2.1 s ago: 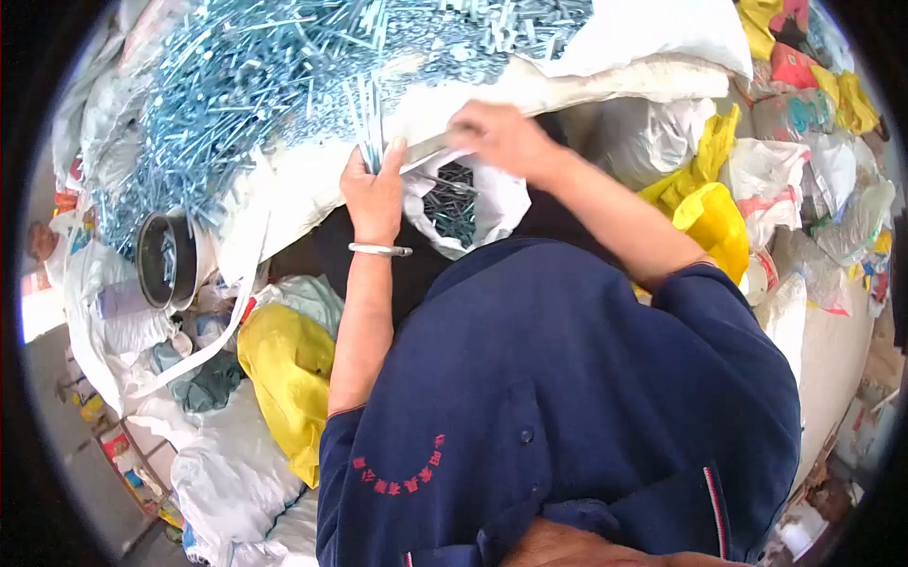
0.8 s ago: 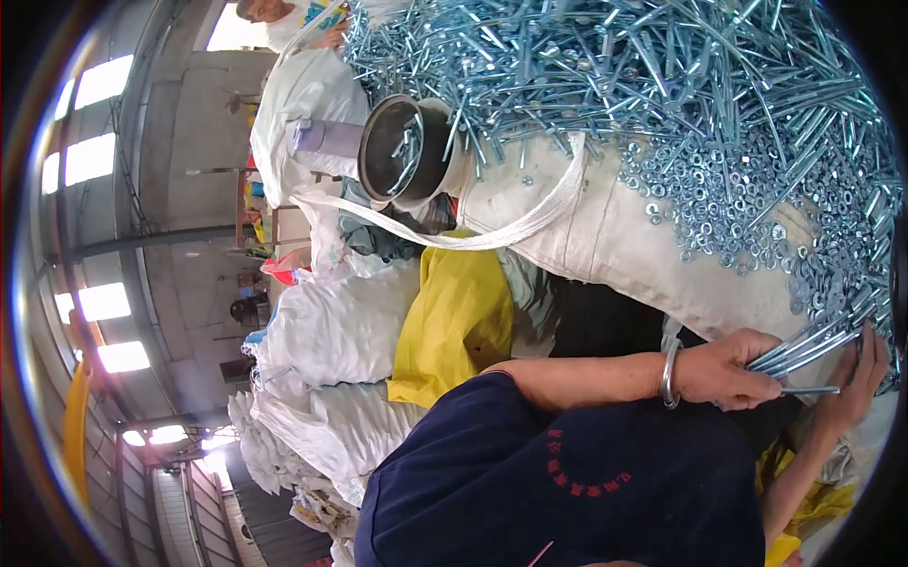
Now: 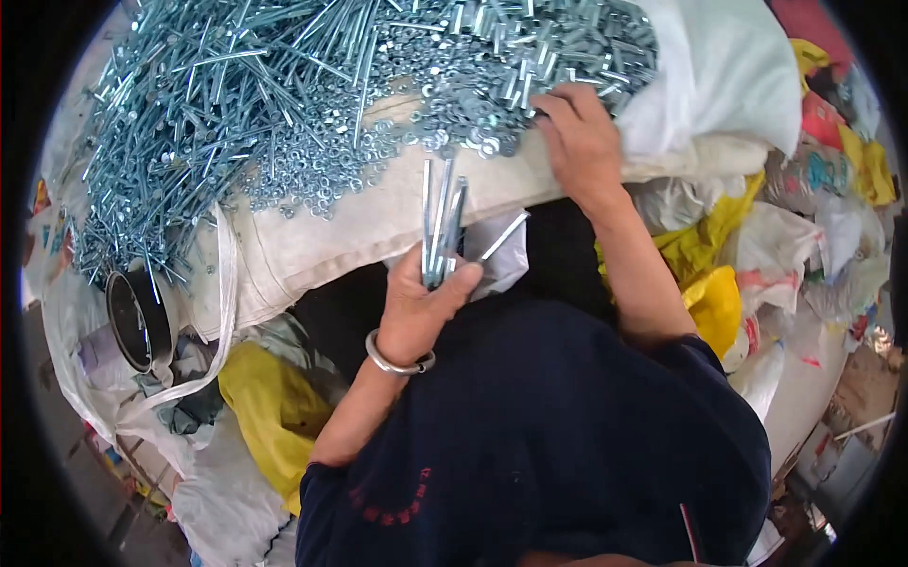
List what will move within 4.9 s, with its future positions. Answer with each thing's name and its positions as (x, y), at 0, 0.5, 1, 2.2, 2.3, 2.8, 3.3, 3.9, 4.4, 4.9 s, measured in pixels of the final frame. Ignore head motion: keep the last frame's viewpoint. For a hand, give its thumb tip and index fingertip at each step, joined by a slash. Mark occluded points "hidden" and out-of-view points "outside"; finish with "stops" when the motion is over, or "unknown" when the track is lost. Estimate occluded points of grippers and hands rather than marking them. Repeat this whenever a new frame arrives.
bunch of long steel bolts: (441, 227) (397, 291) (399, 341) (348, 293) (325, 275) (327, 262) (338, 255) (336, 255) (339, 258) (351, 247)
long steel bolt: (502, 237) (460, 282) (471, 332) (403, 304) (373, 288) (363, 279) (371, 276) (367, 274) (373, 274) (395, 250)
short metal sleeve: hidden (567, 113) (526, 287) (396, 325) (371, 303) (365, 292) (372, 288) (369, 288) (374, 286) (393, 262)
left hand: (472, 268)/(461, 268) (446, 320)/(436, 319) (452, 367)/(439, 363) (386, 313)/(389, 315) (349, 292)/(361, 300) (344, 283)/(362, 297) (352, 279)/(370, 294) (349, 276)/(368, 293) (356, 281)/(371, 291) (386, 274)/(387, 269)
right hand: (546, 122)/(541, 103) (589, 118)/(572, 103) (547, 288)/(515, 273) (447, 233)/(433, 209) (474, 162)/(462, 148) (362, 232)/(341, 202) (467, 162)/(455, 148) (450, 161)/(446, 152) (434, 152)/(428, 138) (402, 229)/(394, 207)

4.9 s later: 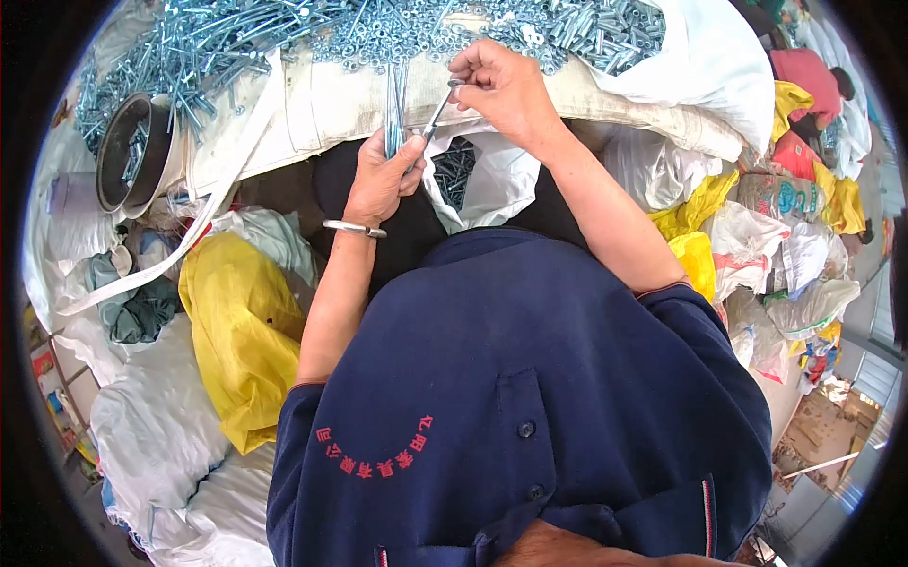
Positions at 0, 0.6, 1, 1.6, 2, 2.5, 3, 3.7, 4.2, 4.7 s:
bunch of long steel bolts: (394, 109) (396, 110) (394, 108) (394, 107) (395, 105) (394, 107) (394, 109) (350, 53) (406, 9) (432, 9)
long steel bolt: (434, 120) (439, 116) (434, 113) (431, 117) (431, 117) (435, 109) (437, 110) (448, 54) (438, 52) (445, 52)
short metal sleeve: (428, 132) (432, 129) (429, 125) (426, 128) (427, 127) (429, 123) (431, 122) (447, 66) hidden hidden
flat metal washer: (457, 82) (457, 85) (432, 116) (430, 118) (431, 118) (432, 116) hidden hidden hidden hidden
left hand: (421, 139)/(417, 141) (425, 136)/(419, 141) (420, 132)/(418, 140) (417, 130)/(419, 136) (418, 129)/(421, 133) (421, 132)/(420, 134) (421, 133)/(419, 138) (393, 71)/(394, 80) (445, 28)/(426, 26) (460, 23)/(434, 18)
right hand: (455, 92)/(454, 73) (461, 90)/(457, 75) (482, 54)/(470, 42) (484, 27)/(487, 28) (487, 26)/(487, 26) (455, 83)/(445, 66) (441, 99)/(439, 98) (442, 45)/(447, 42) (430, 70)/(443, 60) (493, 29)/(462, 21)

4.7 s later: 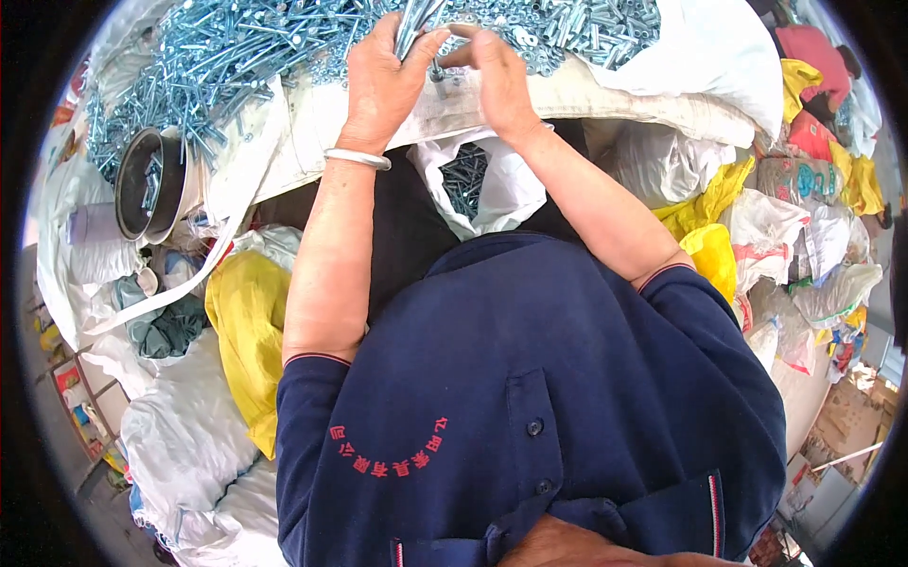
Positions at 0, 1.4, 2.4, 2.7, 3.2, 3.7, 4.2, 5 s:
bunch of long steel bolts: (416, 24) (397, 26) (412, 32) (407, 34) (431, 54) (434, 101) (407, 112) (409, 112)
long steel bolt: (436, 65) (432, 70) (438, 76) (437, 70) (451, 124) hidden hidden hidden
short metal sleeve: hidden hidden hidden hidden hidden hidden (560, 20) (506, 80)
left hand: (445, 36)/(420, 32) (434, 22)/(400, 30) (450, 29)/(418, 23) (433, 33)/(405, 27) (458, 84)/(429, 93) (442, 120)/(432, 140) (439, 128)/(432, 139) (444, 129)/(434, 142)
right hand: (478, 38)/(451, 31) (449, 55)/(446, 31) (463, 40)/(447, 26) (431, 80)/(434, 68) (452, 140)/(466, 134) (557, 36)/(566, 28) (565, 21)/(559, 16) (518, 81)/(499, 76)

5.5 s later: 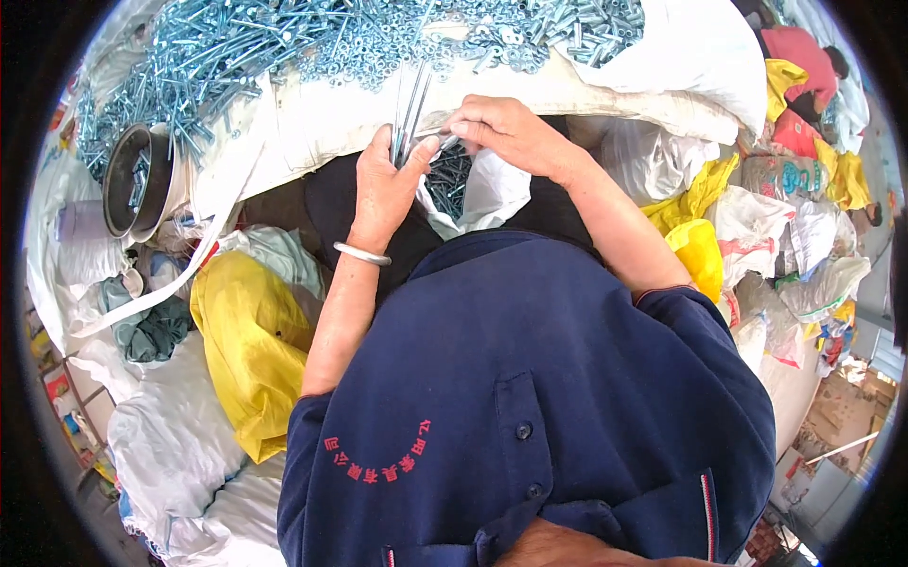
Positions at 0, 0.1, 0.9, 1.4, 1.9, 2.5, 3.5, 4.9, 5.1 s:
bunch of long steel bolts: (407, 116) (394, 117) (369, 106) (370, 109) (375, 111) stops
long steel bolt: (445, 143) (444, 132) (397, 137) (399, 137) (402, 134) (416, 120) stops
short metal sleeve: (448, 142) (431, 145) (392, 145) (394, 145) (398, 143) (411, 129) stops
flat metal washer: hidden hidden hidden hidden (447, 79) (447, 81) (414, 117) stops
left hand: (431, 141)/(414, 149) (419, 137)/(411, 148) (368, 133)/(383, 150) (373, 135)/(386, 149) (381, 136)/(392, 144) (399, 136)/(395, 144) stops
right hand: (456, 132)/(446, 132) (465, 90)/(453, 90) (500, 67)/(497, 64) (495, 78)/(493, 69) (448, 82)/(446, 74) (453, 86)/(449, 73) (477, 40)/(467, 31) (462, 30)/(453, 27) (467, 34)/(455, 25)

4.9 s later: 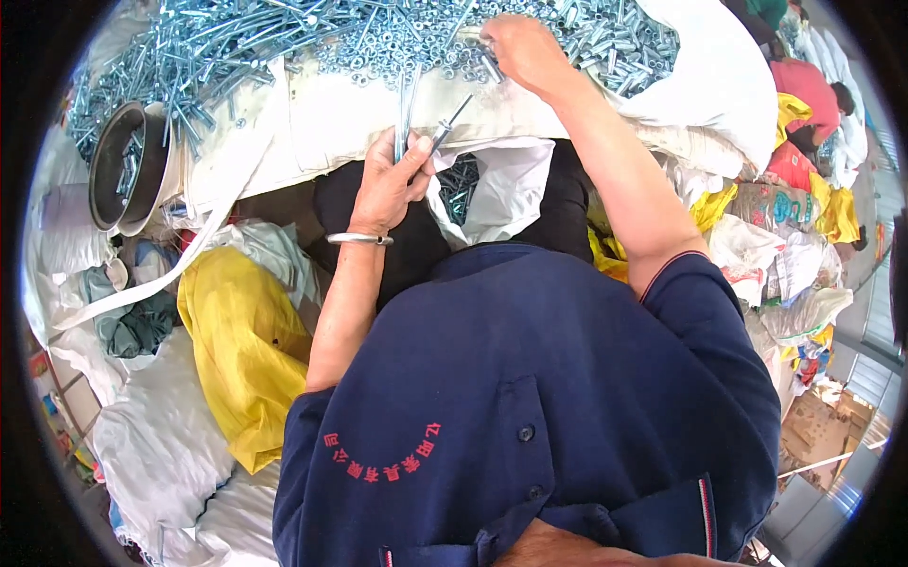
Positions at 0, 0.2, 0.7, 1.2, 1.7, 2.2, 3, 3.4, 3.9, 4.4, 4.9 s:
bunch of long steel bolts: (404, 113) (405, 114) (403, 114) (399, 111) (397, 105) (402, 108) (402, 108) (401, 108) (350, 105) (368, 109) (397, 113)
long steel bolt: (447, 126) (447, 125) (449, 121) (442, 112) (442, 111) (447, 114) (446, 114) (446, 114) (390, 112) (410, 115) (446, 124)
short metal sleeve: (440, 136) (439, 137) (439, 133) (435, 125) (434, 124) (440, 126) (439, 124) (439, 124) (388, 129) (406, 126) (438, 131)
small steel nut: hidden hidden hidden hidden hidden hidden hidden (478, 41) (457, 51) (432, 65) (470, 99)
right hand: (496, 38)/(486, 33) (499, 42)/(487, 31) (485, 69)/(472, 50) (471, 89)/(464, 75) (522, 20)/(515, 14) (495, 37)/(491, 33) (505, 38)/(504, 32) (484, 46)/(483, 36) (440, 101)/(434, 90) (440, 73)/(430, 65) (457, 115)/(454, 115)

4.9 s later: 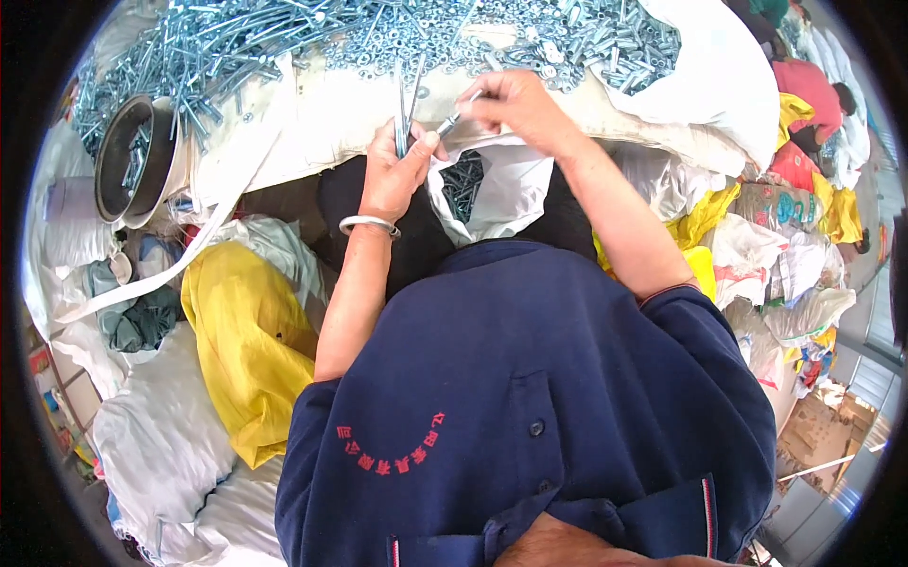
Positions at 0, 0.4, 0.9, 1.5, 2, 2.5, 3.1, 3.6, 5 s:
bunch of long steel bolts: (404, 108) (403, 108) (424, 29) (449, 17) (454, 19) (467, 23) (464, 25) (462, 26) (424, 98)
long steel bolt: (453, 119) (455, 134) (469, 65) (464, 64) (470, 76) (474, 77) (471, 76) (471, 78) hidden
short metal sleeve: (445, 126) (446, 145) hidden hidden hidden hidden hidden hidden hidden
left hand: (431, 132)/(427, 137) (416, 123)/(425, 129) (456, 54)/(448, 40) (474, 41)/(453, 37) (482, 42)/(448, 40) (492, 45)/(457, 43) (488, 46)/(452, 45) (494, 47)/(453, 46) (441, 117)/(432, 140)
right hand: (464, 110)/(461, 110) (465, 115)/(452, 116) (455, 72)/(455, 66) (446, 79)/(462, 64) (516, 44)/(488, 33) (514, 43)/(492, 28) (514, 46)/(484, 33) (489, 69)/(488, 70) (502, 64)/(494, 40)

